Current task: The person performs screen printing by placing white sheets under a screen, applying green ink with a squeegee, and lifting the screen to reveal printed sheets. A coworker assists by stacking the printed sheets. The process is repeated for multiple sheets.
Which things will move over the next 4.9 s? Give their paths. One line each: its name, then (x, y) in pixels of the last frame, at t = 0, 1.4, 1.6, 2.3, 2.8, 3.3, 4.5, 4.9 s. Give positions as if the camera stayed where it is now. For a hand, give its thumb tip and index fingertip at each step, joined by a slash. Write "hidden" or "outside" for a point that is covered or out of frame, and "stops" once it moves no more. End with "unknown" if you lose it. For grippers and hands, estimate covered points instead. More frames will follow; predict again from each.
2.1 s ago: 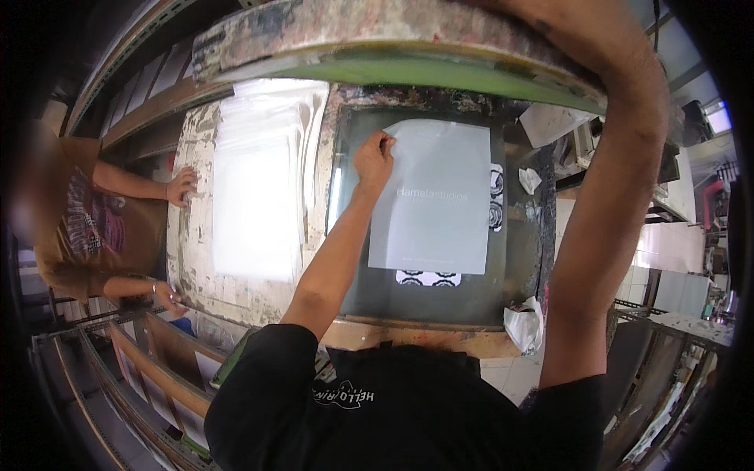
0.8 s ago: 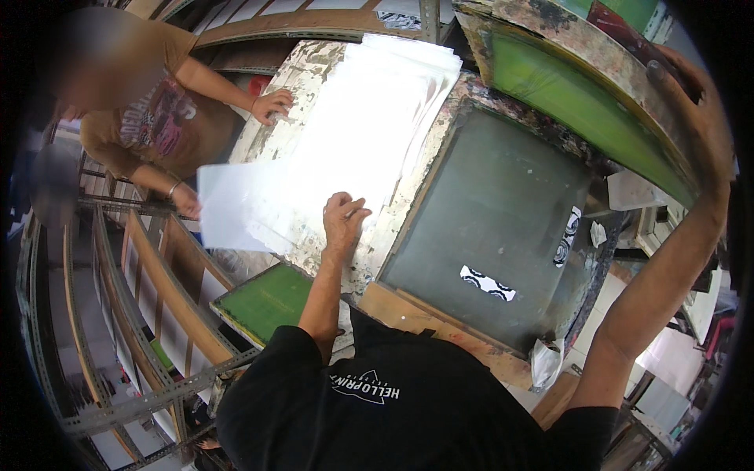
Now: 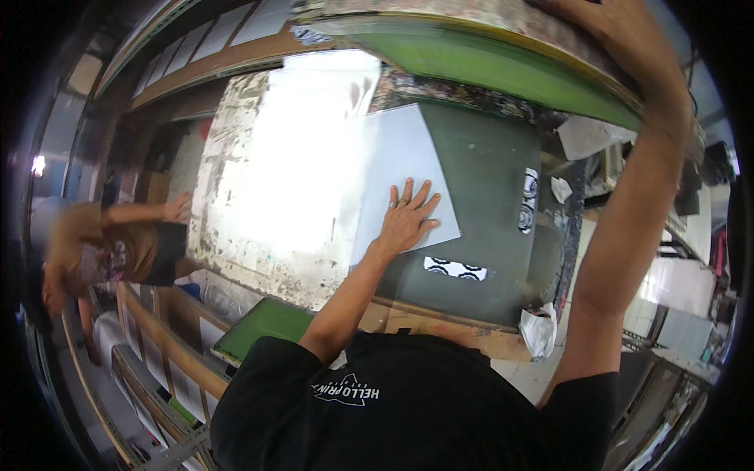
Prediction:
wooden printing screen with green mesh: (489, 53) (510, 64) (505, 64) (509, 64) (472, 128) (463, 196) (457, 190) (462, 190)
dark red squeegee: hidden hidden hidden hidden (510, 81) (466, 256) (488, 106) (478, 217)
translucent white sheet: (395, 183) (466, 189) (467, 190) (468, 192) (468, 208) stops
left hand: (437, 225)/(437, 197) (493, 259)/(507, 234) unknown
right hand: outside outside outside outside (524, 120)/(541, 73) (453, 265)/(451, 230) (489, 116)/(478, 95) (479, 225)/(466, 199)

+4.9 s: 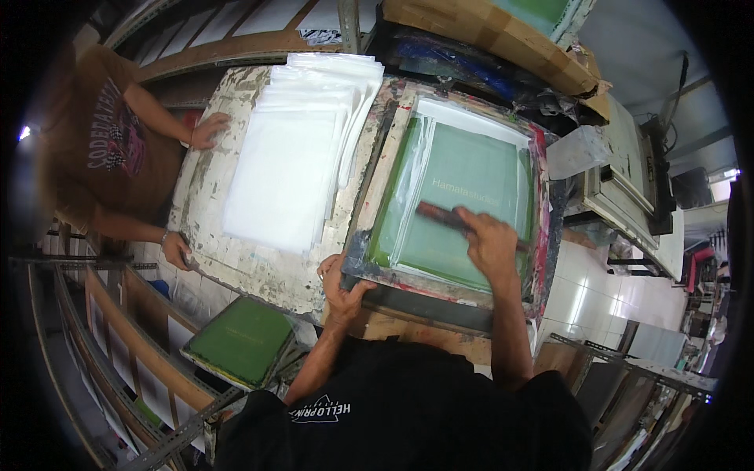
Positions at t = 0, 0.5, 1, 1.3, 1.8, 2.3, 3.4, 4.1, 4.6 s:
wooden printing screen with green mesh: (454, 200) (509, 135) (540, 75) (526, 79) (504, 79) (504, 79) (501, 74) (511, 80) (510, 81)
dark red squeegee: (469, 226) (534, 96) (546, 28) (560, 27) (577, 27) (552, 15) (540, 16) (571, 30) (570, 28)
translucent white sheet: (475, 213) (475, 213) (454, 203) (456, 201) (317, 185) (210, 235) (210, 235) hidden hidden
translucent white sheet: (279, 179) (279, 179) (279, 179) (279, 179) (279, 179) (279, 179) (279, 180) (299, 185) (297, 186)
left hand: (378, 283)/(347, 252) (378, 137)/(356, 117) (422, 146)/(416, 138) (409, 138)/(405, 138) (243, 180)/(243, 182) (277, 214)/(263, 204) (307, 212)/(303, 208) (340, 241)/(329, 229) (345, 244)/(337, 239)
right hand: (469, 234)/(459, 209) (536, 134)/(554, 79) (551, 45)/(556, 38) (541, 41)/(557, 28) (568, 43)/(577, 21) (565, 42)/(573, 20) (557, 43)/(559, 19) (553, 41)/(557, 26) (554, 44)/(558, 31)

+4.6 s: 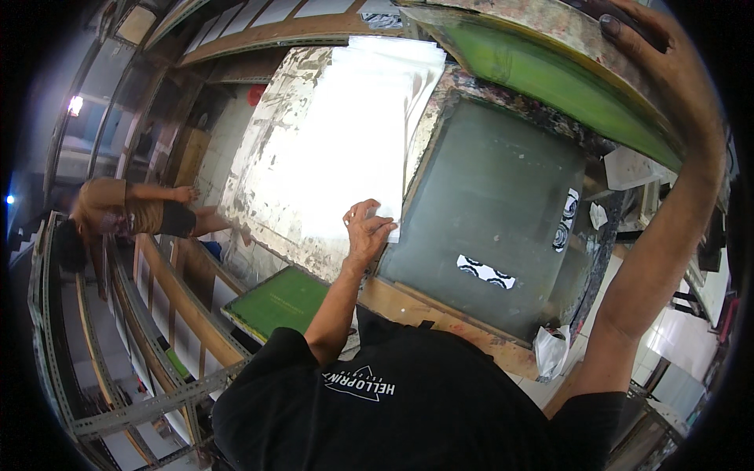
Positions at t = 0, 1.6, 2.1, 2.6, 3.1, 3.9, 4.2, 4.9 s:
wooden printing screen with green mesh: (560, 73) (580, 79) (576, 79) (573, 86) (570, 85) (573, 87) (570, 84) (596, 87)
translucent white sheet: (353, 165) (508, 198) stops
left hand: (396, 226)/(388, 220) (514, 265)/(536, 238) (514, 267)/(535, 242) (504, 268)/(526, 231) (502, 270)/(528, 227) (502, 274)/(527, 230) (507, 272)/(527, 229) (549, 238)/(561, 197)
right hand: (603, 35)/(608, 22) (587, 27)/(609, 25) (575, 6)/(609, 22) (591, 20)/(601, 18) (590, 21)/(601, 15) (589, 26)/(598, 16) (586, 23)/(603, 19) (598, 30)/(614, 30)

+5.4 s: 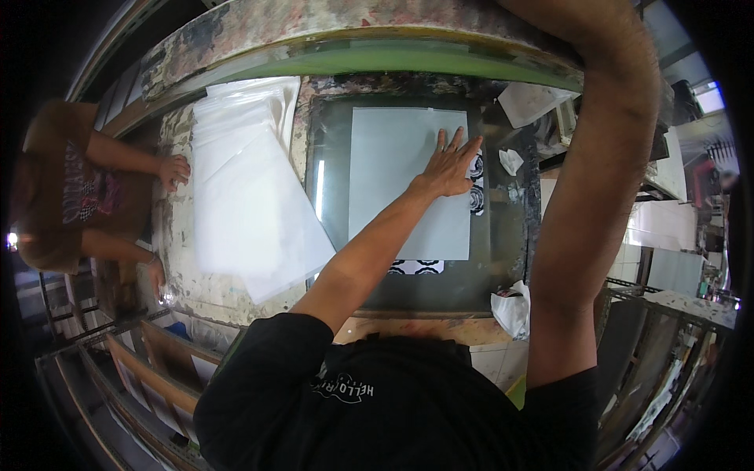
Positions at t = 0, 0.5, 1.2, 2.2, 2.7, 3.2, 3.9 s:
wooden printing screen with green mesh: (406, 45) (413, 49) (389, 66) (382, 73) (385, 78) (389, 77) (365, 86)
translucent white sheet: (409, 183) (410, 181) (410, 184) (409, 185) (409, 184) (408, 184) (398, 195)
left hand: (469, 183)/(477, 138) (479, 213)/(496, 160) (428, 212)/(424, 177) (414, 243)/(415, 186) unknown
right hand: outside outside outside outside (366, 3)/outside outside (380, 52)/(413, 14)

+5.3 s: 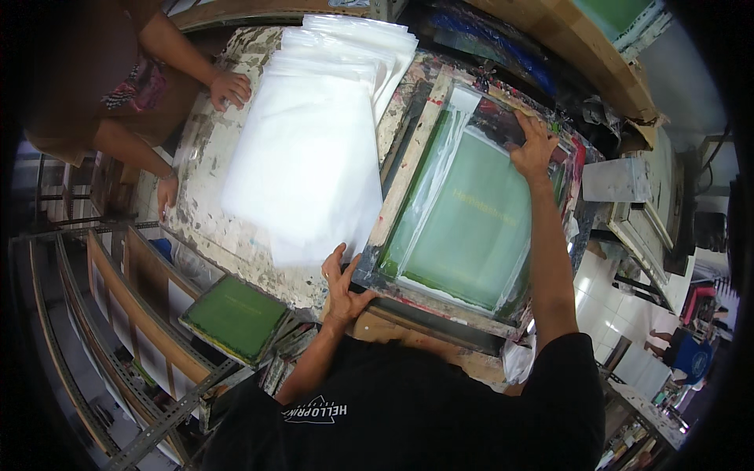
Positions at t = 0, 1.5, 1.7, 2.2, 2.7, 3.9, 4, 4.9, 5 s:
wooden printing screen with green mesh: (469, 203) (599, 137) (638, 160) (646, 162) (536, 211) (471, 203) (476, 202) (496, 228) (509, 236)
dark red squeegee: (518, 127) (635, 80) (632, 61) (674, 96) (556, 235) (519, 122) (524, 120) (490, 299) (524, 280)
translucent white sheet: (490, 228) (490, 228) (480, 208) (466, 201) (459, 265) stops
left hand: (381, 290)/(360, 254) (442, 115)/(429, 99) (451, 122)/(444, 106) (449, 118)/(436, 105) (384, 242)/(340, 149) (373, 291)/(360, 257) (375, 290)/(360, 255) (393, 279)/(352, 236) (393, 255)/(345, 210)
right hand: (512, 148)/(516, 112) (644, 130)/(650, 95) (667, 112)/(655, 96) (675, 132)/(670, 86) (564, 263)/(591, 218) (518, 136)/(521, 103) (522, 129)/(524, 99) (492, 313)/(505, 278) (514, 311)/(542, 268)

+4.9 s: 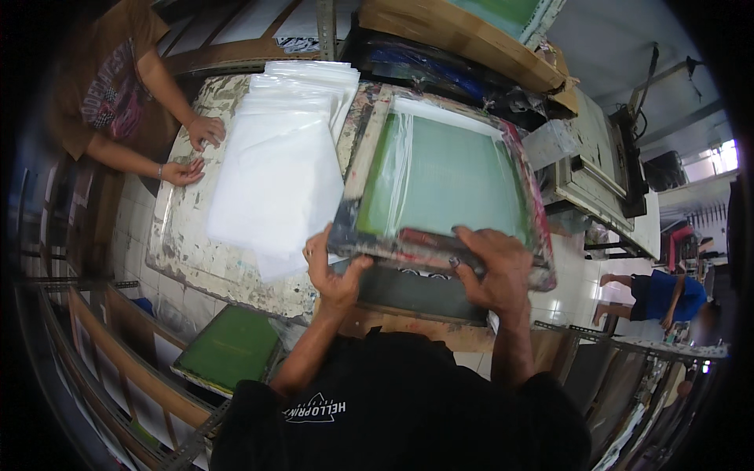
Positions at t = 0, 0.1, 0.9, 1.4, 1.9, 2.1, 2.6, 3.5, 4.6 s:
wooden printing screen with green mesh: (445, 188) (453, 183) (511, 75) (470, 69) (463, 80) (471, 85) (474, 89) (475, 89) (494, 90)
dark red squeegee: (457, 245) (475, 212) (528, 47) (519, 37) (512, 35) (521, 37) (515, 37) (513, 37) hidden
translucent white sheet: (427, 245) (427, 245) (430, 204) (387, 170) (245, 209) (256, 216) stops
translucent white sheet: (286, 194) (286, 194) (286, 194) (286, 194) (286, 194) (286, 194) (294, 196) (282, 204) (421, 189)
left hand: (372, 256)/(332, 225) (369, 226)/(325, 196) (405, 135)/(397, 130) (296, 142)/(294, 146) (167, 224)/(164, 232) (234, 204)/(220, 206) (344, 242)/(340, 241) (308, 243)/(307, 244) (437, 245)/(447, 218)
right hand: (463, 259)/(463, 223) (478, 242)/(486, 196) (529, 71)/(533, 50) (531, 62)/(539, 37) (527, 61)/(533, 35) (534, 62)/(537, 39) (532, 64)/(538, 37) (528, 64)/(530, 41) (518, 61)/(531, 50)

